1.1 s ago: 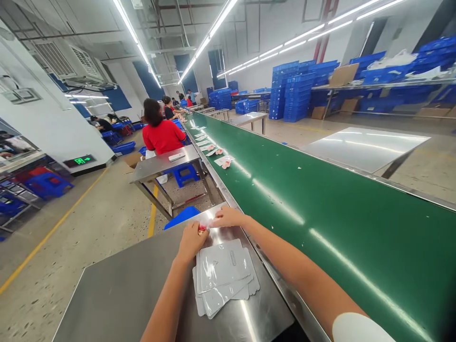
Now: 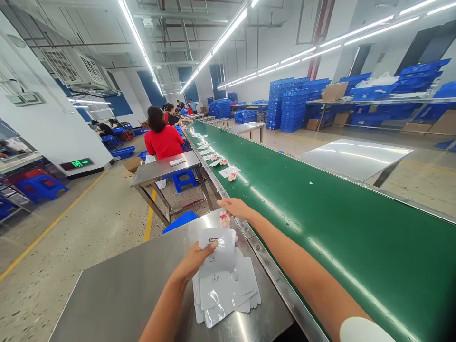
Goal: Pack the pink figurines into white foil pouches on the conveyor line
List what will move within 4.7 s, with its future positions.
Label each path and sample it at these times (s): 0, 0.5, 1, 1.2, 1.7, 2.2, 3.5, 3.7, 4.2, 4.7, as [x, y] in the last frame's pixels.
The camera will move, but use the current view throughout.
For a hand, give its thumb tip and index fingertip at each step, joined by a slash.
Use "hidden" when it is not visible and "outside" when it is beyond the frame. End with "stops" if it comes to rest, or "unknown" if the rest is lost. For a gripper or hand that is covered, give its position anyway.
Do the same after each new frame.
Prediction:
white foil pouch: [217, 250] [215, 240] [221, 251] [225, 254] [245, 236] [354, 279] outside stops
pink figurine: [225, 219] [222, 212] [231, 230] [236, 232] hidden hidden hidden hidden hidden hidden
white foil pouch: [221, 288] [221, 288] [221, 288] [221, 288] [221, 288] [224, 281] [232, 273] [246, 280] [339, 296] [408, 309]
pink figurine: hidden [230, 241] [230, 241] [230, 241] [230, 241] [230, 241] [249, 261] [261, 278] hidden hidden
white foil pouch: [229, 171] [229, 171] [229, 171] [229, 171] [229, 171] [229, 171] [229, 171] [229, 171] [229, 171] [282, 205]
left hand: [217, 242]/[222, 241] [221, 246]/[218, 243] [228, 256]/[222, 255] [232, 259]/[226, 254] [249, 250]/[248, 233] [227, 268]/[223, 262] [241, 281]/[236, 274] [260, 292]/[255, 276] [306, 268]/[310, 252] [269, 213]/[271, 212]
right hand: [218, 208]/[220, 214] [221, 204]/[226, 210] [226, 218]/[242, 222] [229, 224]/[244, 227] [242, 249]/[238, 237] [328, 235]/[335, 231] [254, 252]/[262, 253] [261, 270]/[266, 269] [336, 266]/[336, 278] [316, 231]/[308, 215]

